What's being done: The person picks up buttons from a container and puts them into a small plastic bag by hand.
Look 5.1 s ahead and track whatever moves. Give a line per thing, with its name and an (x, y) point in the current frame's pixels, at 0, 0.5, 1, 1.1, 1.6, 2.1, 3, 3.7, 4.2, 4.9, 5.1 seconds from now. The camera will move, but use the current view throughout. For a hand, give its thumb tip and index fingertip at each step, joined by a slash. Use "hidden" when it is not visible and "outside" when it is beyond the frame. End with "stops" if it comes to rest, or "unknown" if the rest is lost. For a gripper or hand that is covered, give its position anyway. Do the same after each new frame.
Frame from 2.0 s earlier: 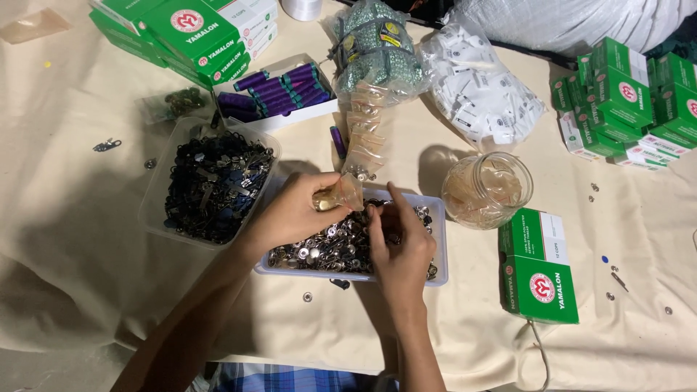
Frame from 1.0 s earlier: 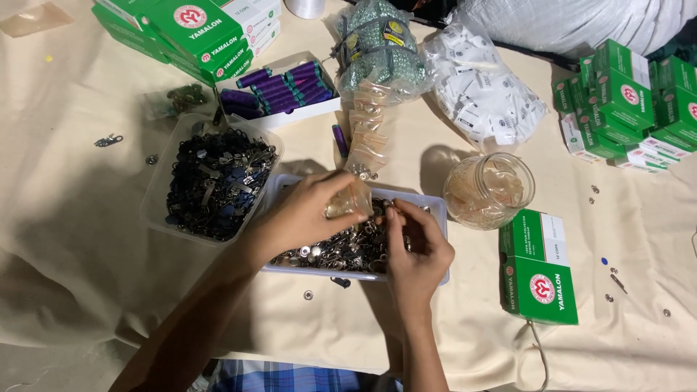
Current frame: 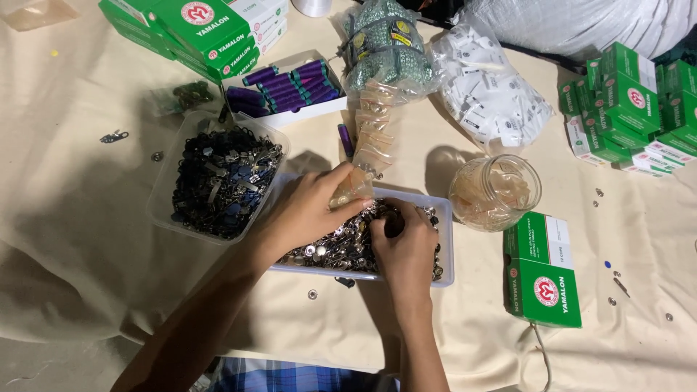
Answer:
small clear plastic bag: (353, 187) (354, 189) (353, 194) (354, 194) (349, 188) (353, 194) (338, 159) (338, 167) (362, 207) (349, 176) (350, 176)
left hand: (360, 203)/(355, 179) (361, 205)/(357, 179) (367, 212)/(363, 188) (368, 211)/(364, 190) (362, 208)/(365, 187) (365, 213)/(368, 192) (351, 168)/(347, 148) (351, 176)/(345, 163) (373, 219)/(382, 197) (355, 175)/(361, 168) (355, 178)/(359, 171)
right hand: (383, 218)/(386, 199) (380, 212)/(382, 199) (386, 207)/(385, 204) (384, 210)/(384, 207) (370, 213)/(372, 204) (390, 210)/(387, 203) (347, 230)/(352, 217) (363, 218)/(361, 213) (391, 209)/(395, 205) (333, 255)/(329, 235) (329, 255)/(317, 245)

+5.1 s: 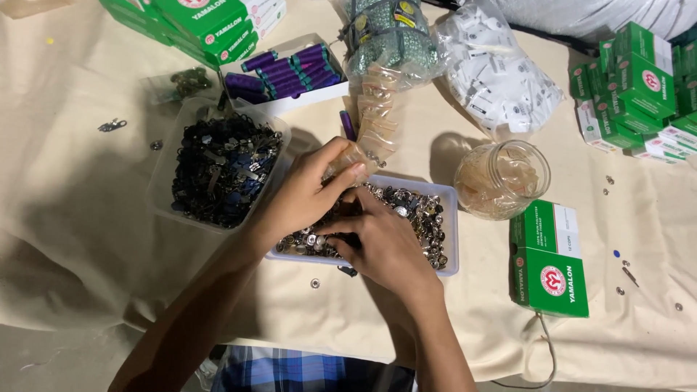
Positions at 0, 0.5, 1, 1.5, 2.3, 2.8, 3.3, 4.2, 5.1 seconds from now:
small clear plastic bag: (352, 163) (346, 159) (356, 175) (361, 216) (356, 178) (360, 181) (361, 186) (365, 184) (356, 204)
left hand: (357, 165)/(361, 159) (353, 162)/(359, 155) (369, 188)/(372, 165) (373, 240)/(381, 206) (368, 199)/(363, 168) (372, 200)/(371, 167) (372, 203)/(378, 170) (375, 205)/(380, 173) (377, 222)/(383, 208)
right hand: (331, 245)/(319, 235) (317, 243)/(308, 234) (378, 220)/(383, 212) (381, 222)/(386, 210) (383, 237)/(382, 231) (370, 235)/(374, 221) (380, 223)/(377, 222) (369, 235)/(369, 222) (372, 229)/(380, 226)

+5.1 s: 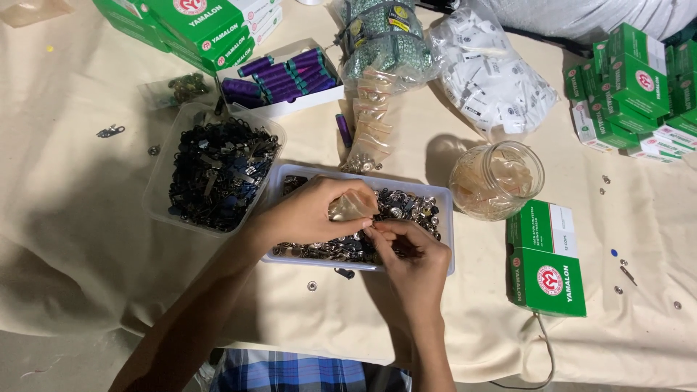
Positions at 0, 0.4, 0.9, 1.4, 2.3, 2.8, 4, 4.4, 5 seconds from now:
small clear plastic bag: (351, 206) (350, 204) (348, 198) (350, 198) (351, 202) (349, 216) (345, 181) (355, 197) (348, 187)
left hand: (371, 223)/(378, 209) (367, 219)/(373, 212) (364, 214)/(373, 204) (366, 216)/(374, 206) (369, 222)/(374, 209) (362, 236)/(383, 205) (366, 187)/(359, 183) (372, 212)/(372, 185) (363, 195)/(369, 175)
right hand: (367, 230)/(375, 227) (380, 224)/(380, 219) (369, 234)/(370, 222) (377, 229)/(377, 219) (376, 229)/(383, 215) (365, 218)/(367, 204) (359, 244)/(355, 234) (388, 210)/(389, 204) (358, 233)/(353, 227)

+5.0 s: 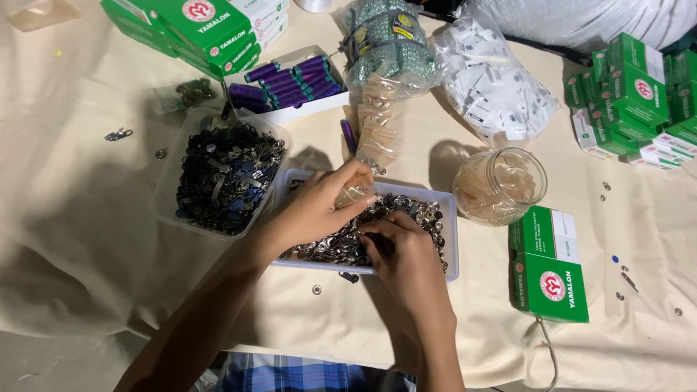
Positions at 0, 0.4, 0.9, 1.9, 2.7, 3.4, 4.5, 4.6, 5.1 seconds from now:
small clear plastic bag: (355, 193) (355, 197) (355, 196) (360, 194) (352, 177) (348, 173) (359, 215) (360, 215) (342, 159)
left hand: (370, 201)/(376, 181) (369, 204)/(377, 185) (374, 205)/(381, 185) (365, 212)/(371, 188) (362, 189)/(363, 162) (357, 180)/(354, 155) (372, 234)/(385, 205) (371, 235)/(384, 206) (349, 171)/(352, 150)
right hand: (364, 239)/(359, 233) (377, 232)/(376, 224) (362, 240)/(360, 234) (373, 235)/(373, 232) (360, 235)/(352, 224) (341, 231)/(334, 223) (381, 219)/(385, 215) (383, 217)/(382, 213) (368, 225)/(366, 215)

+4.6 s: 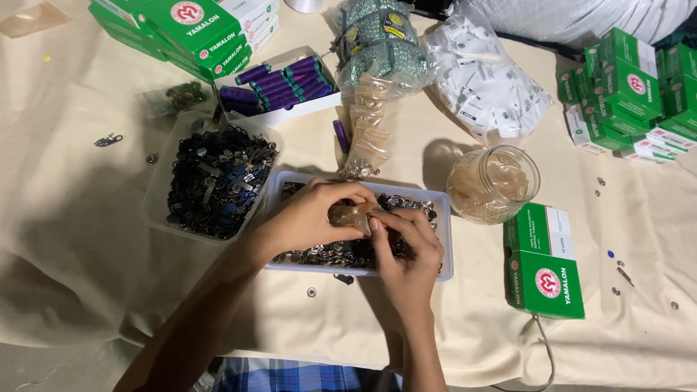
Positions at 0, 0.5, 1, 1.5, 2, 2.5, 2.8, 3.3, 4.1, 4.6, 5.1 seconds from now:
small clear plastic bag: (352, 216) (332, 160) (343, 166) (341, 164) (345, 166) (358, 200) (355, 196) (342, 177) (354, 213) (347, 186) (363, 204)
left hand: (363, 235)/(376, 206) (338, 172)/(341, 150) (352, 180)/(359, 149) (352, 181)/(348, 154) (356, 185)/(351, 155) (372, 220)/(373, 187) (371, 217)/(371, 180) (358, 192)/(348, 171) (369, 227)/(375, 208) (359, 195)/(360, 190) (371, 210)/(378, 196)
right hand: (374, 217)/(374, 213) (361, 226)/(358, 216) (344, 238)/(337, 232) (346, 235)/(342, 230) (341, 244)/(332, 234) (409, 217)/(406, 211) (400, 211)/(398, 192) (369, 215)/(370, 215) (384, 212)/(377, 210) (362, 237)/(361, 227) (404, 212)/(401, 207)

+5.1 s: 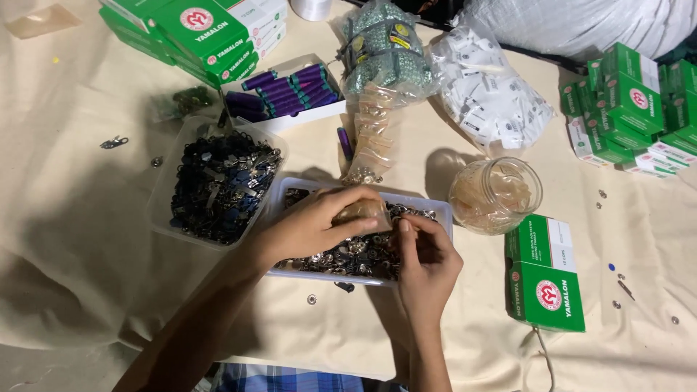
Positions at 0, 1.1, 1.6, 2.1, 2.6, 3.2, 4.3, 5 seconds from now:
small clear plastic bag: (366, 213) (369, 204) (358, 214) (346, 225) (336, 213) (342, 216) (332, 213) (340, 215)
left hand: (373, 220)/(381, 205) (369, 199)/(367, 204) (351, 219)/(359, 210) (351, 224)/(351, 224) (334, 216)/(336, 216) (336, 213)/(336, 218) (344, 226)/(335, 206) (349, 222)/(347, 204)
right hand: (406, 222)/(403, 217) (370, 253)/(390, 223) (369, 252)/(386, 229) (372, 247)/(389, 228) (411, 250)/(400, 216) (421, 253)/(404, 245) (383, 234)/(387, 226) (375, 243)/(374, 229)

